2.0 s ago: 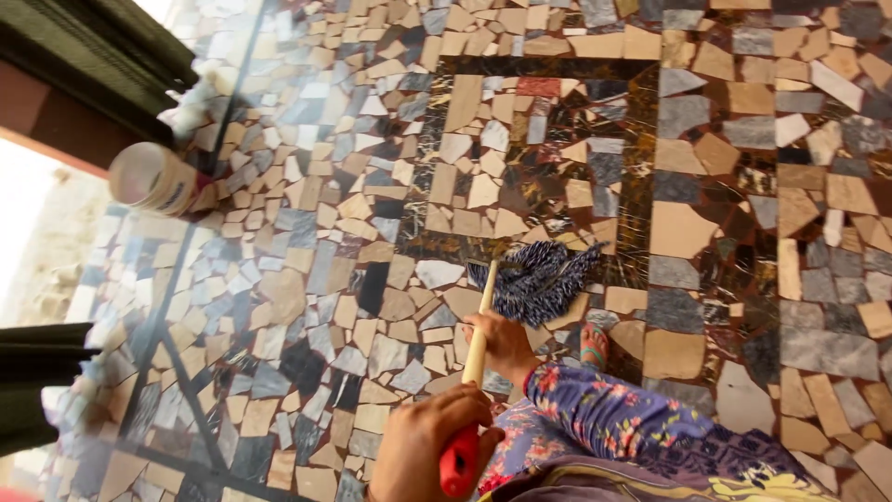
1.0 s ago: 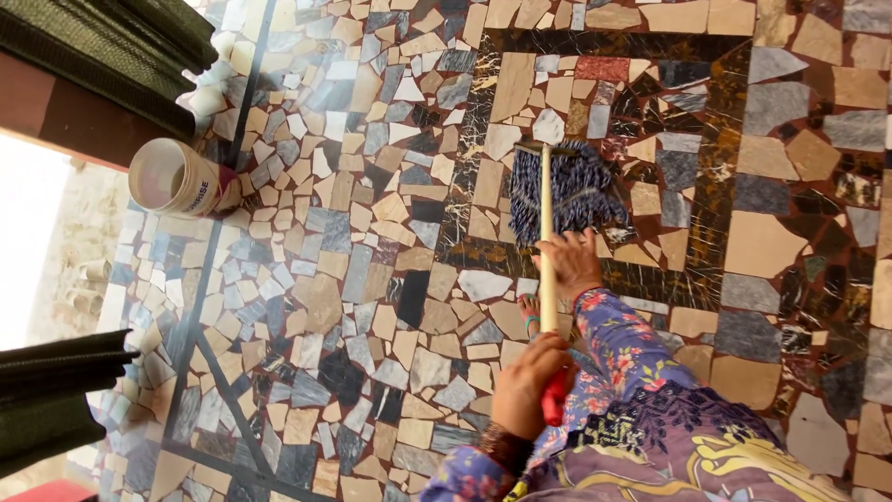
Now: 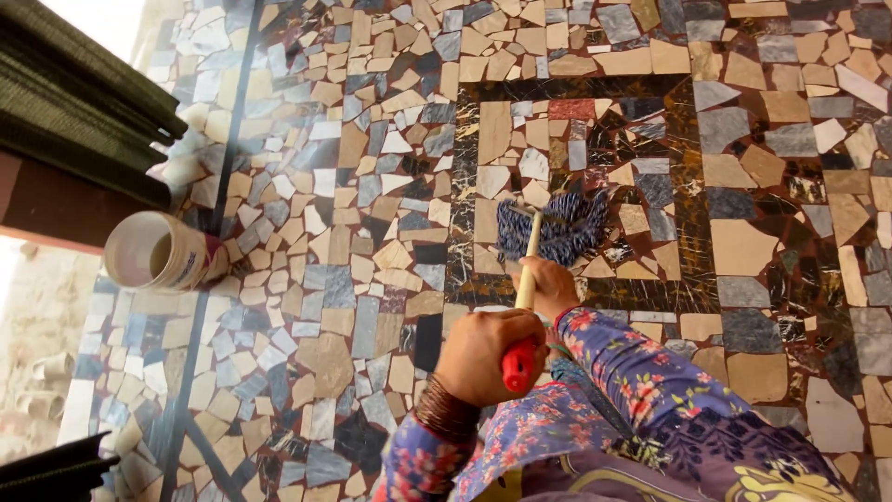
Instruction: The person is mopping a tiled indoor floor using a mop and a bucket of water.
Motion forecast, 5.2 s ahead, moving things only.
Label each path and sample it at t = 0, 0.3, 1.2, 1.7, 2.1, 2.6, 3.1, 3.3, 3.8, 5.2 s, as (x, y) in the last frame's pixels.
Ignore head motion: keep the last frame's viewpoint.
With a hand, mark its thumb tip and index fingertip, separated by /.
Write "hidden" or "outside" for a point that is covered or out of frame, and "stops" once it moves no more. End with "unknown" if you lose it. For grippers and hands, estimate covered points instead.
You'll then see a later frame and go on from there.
blue string mop with cream handle and red grip: (531, 258) (442, 348) (451, 316) (438, 224) (426, 176) (402, 247) (312, 370) (307, 367) (325, 276) (219, 384)
left hand: (543, 355)/(534, 341) (457, 498)/(452, 486) (469, 474)/(469, 463) (449, 331)/(448, 321) (425, 235)/(422, 223) (381, 354)/(378, 343) outside outside (298, 385)/(297, 373) outside
right hand: (510, 275)/(519, 265) (428, 355)/(430, 341) (455, 339)/(452, 335) (447, 258)/(446, 247) (435, 204)/(437, 189) (404, 280)/(414, 261) (326, 379)/(336, 365) (325, 374)/(330, 365) (343, 289)/(351, 286) (230, 401)/(256, 391)

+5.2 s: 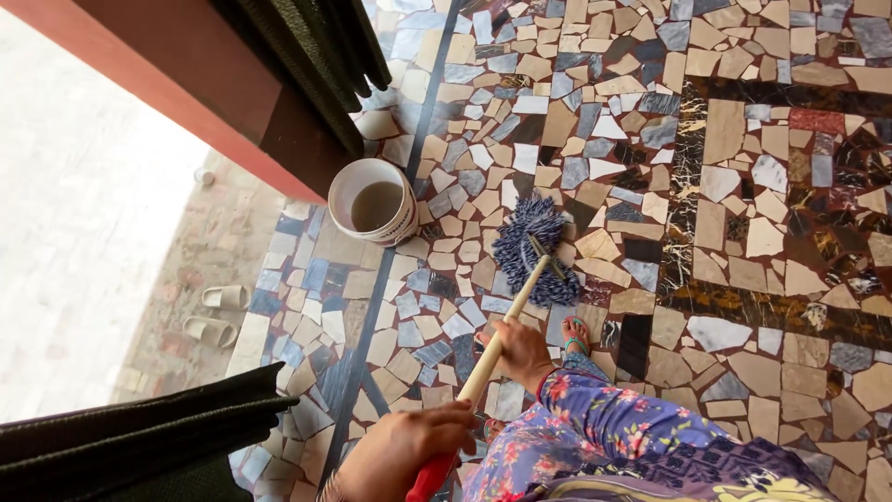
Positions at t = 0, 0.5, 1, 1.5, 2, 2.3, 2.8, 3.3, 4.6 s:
blue string mop with cream handle and red grip: (514, 310) (483, 295) (487, 194) (467, 137) (448, 190) (440, 279) (444, 399) (543, 409) outside
left hand: (452, 457)/(471, 450) (460, 432)/(455, 421) (511, 298)/(508, 287) (481, 199)/(475, 192) (481, 274)/(464, 280) (486, 408)/(463, 408) outside outside outside
right hand: (480, 335)/(498, 330) (471, 317)/(474, 315) (488, 239)/(492, 235) (474, 178)/(472, 166) (461, 235)/(462, 232) (455, 321)/(461, 306) (468, 422)/(475, 399) (538, 416)/(538, 395) outside

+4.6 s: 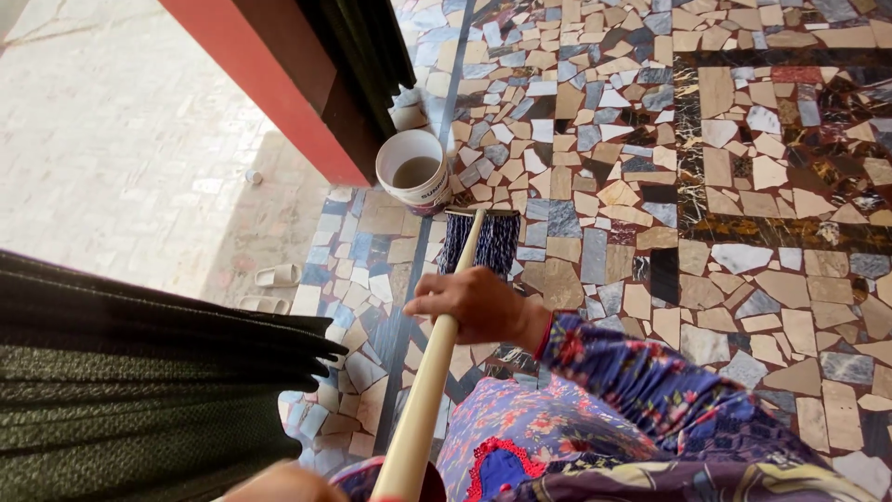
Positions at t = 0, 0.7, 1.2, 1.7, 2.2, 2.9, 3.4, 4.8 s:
blue string mop with cream handle and red grip: (464, 265) (481, 217) (459, 243) (364, 357) (344, 344) (360, 280) (390, 340) (394, 413)
left hand: outside (534, 319)/(511, 303) (465, 315)/(457, 315) (324, 490)/(304, 487) (321, 461)/(299, 468) (333, 349)/(330, 359) (298, 440)/(293, 445) outside
right hand: (420, 323)/(411, 312) (471, 249)/(477, 240) (458, 292)/(472, 273) (381, 387)/(391, 362) (360, 373)/(364, 367) (377, 327)/(378, 322) (400, 377)/(407, 371) (408, 399)/(405, 407)

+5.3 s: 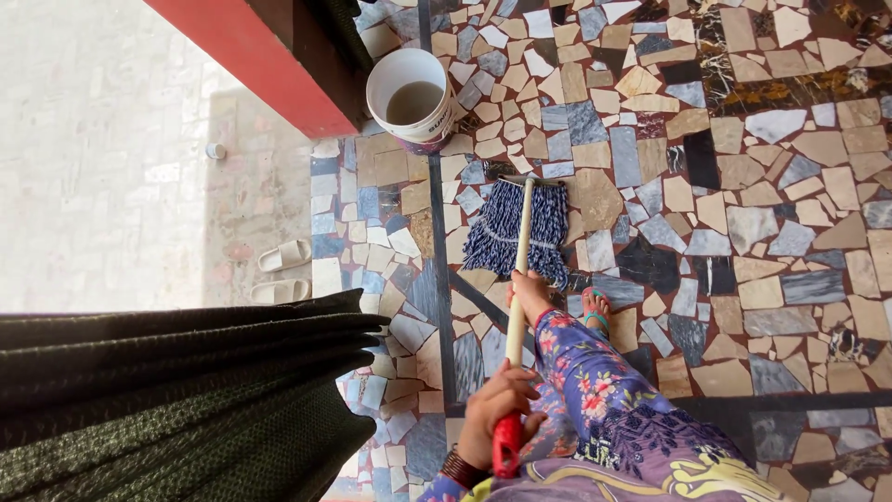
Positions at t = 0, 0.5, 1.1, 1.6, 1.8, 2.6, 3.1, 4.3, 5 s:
blue string mop with cream handle and red grip: (521, 268) (559, 163) (579, 207) (637, 334) (636, 376) (648, 237) (658, 138) (804, 363) (777, 195)
left hand: (541, 411)/(522, 411) (640, 271)/(627, 271) (695, 321)/(687, 313) outside outside (729, 399)/(712, 403) (767, 239)/(757, 239) outside outside
right hand: (512, 269)/(514, 275) (539, 210)/(548, 186) (563, 247)/(561, 223) (607, 348)/(609, 328) (598, 371)/(601, 371) (605, 261)/(613, 260) (616, 178)/(624, 180) (702, 361)/(708, 364) (703, 228)/(703, 222)

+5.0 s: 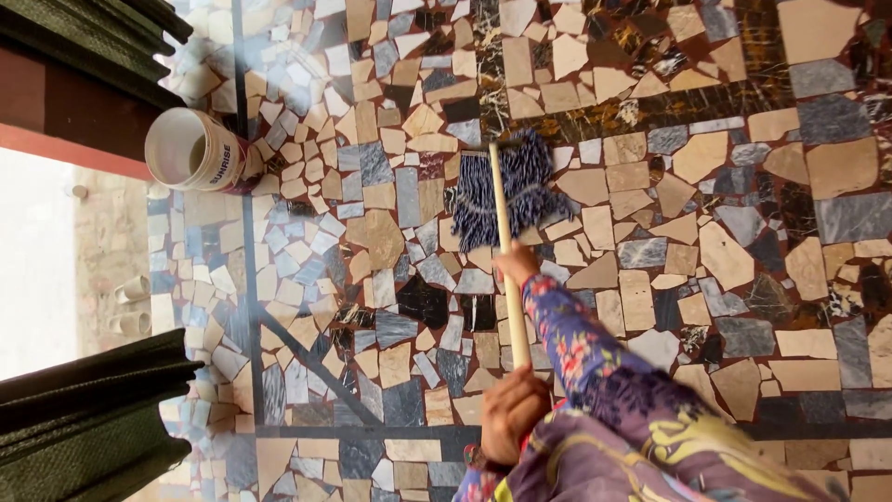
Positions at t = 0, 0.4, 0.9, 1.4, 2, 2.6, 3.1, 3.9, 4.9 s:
blue string mop with cream handle and red grip: (506, 244) (508, 201) (566, 308) (645, 412) (650, 320) (680, 165) (711, 212) (759, 439) (711, 267)
left hand: (555, 408)/(547, 412) (584, 353)/(577, 356) outside outside outside (750, 281)/(737, 279) (833, 352)/(805, 351) outside (810, 394)/(785, 363)
right hand: (496, 260)/(504, 253) (504, 231)/(510, 218) (557, 328)/(559, 316) (609, 389)/(608, 391) (596, 308)/(599, 310) (644, 177)/(653, 165) (654, 241)/(662, 221) (675, 387)/(671, 384) (655, 266)/(652, 267)

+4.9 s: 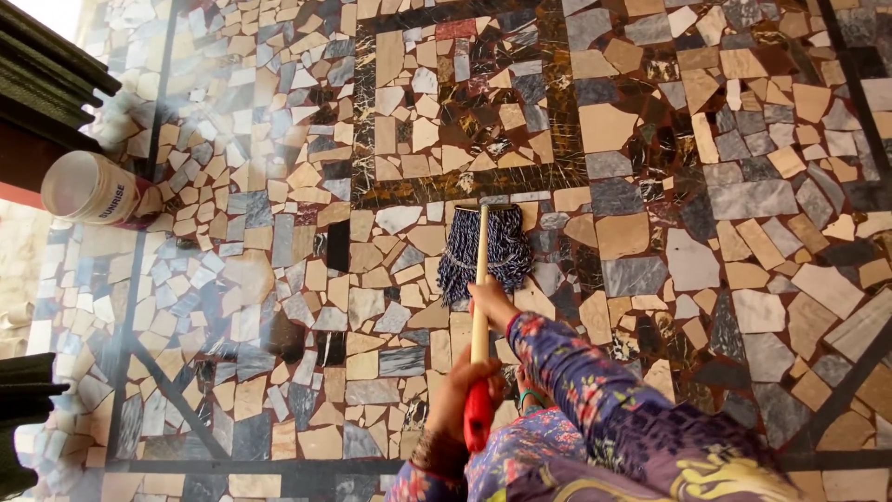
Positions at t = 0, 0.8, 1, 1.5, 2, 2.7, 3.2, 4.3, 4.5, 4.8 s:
blue string mop with cream handle and red grip: (481, 279) (515, 248) (536, 290) (575, 384) (581, 341) (602, 247) (616, 329) (669, 354) (673, 320) (701, 280)
left hand: (488, 363)/(488, 344) (531, 357)/(537, 343) (549, 419)/(552, 400) outside/(582, 493) (579, 427)/(576, 399) (625, 320)/(617, 306) (655, 436)/(643, 415) (697, 454)/(668, 428) (704, 408)/(679, 388) (751, 360)/(730, 340)
right hand: (469, 284)/(472, 287) (515, 294)/(522, 257) (522, 334)/(527, 306) (552, 386)/(551, 390) (566, 339)/(565, 342) (592, 272)/(604, 251) (616, 376)/(621, 330) (643, 367)/(645, 353) (652, 333)/(659, 314) (683, 302)/(688, 286)

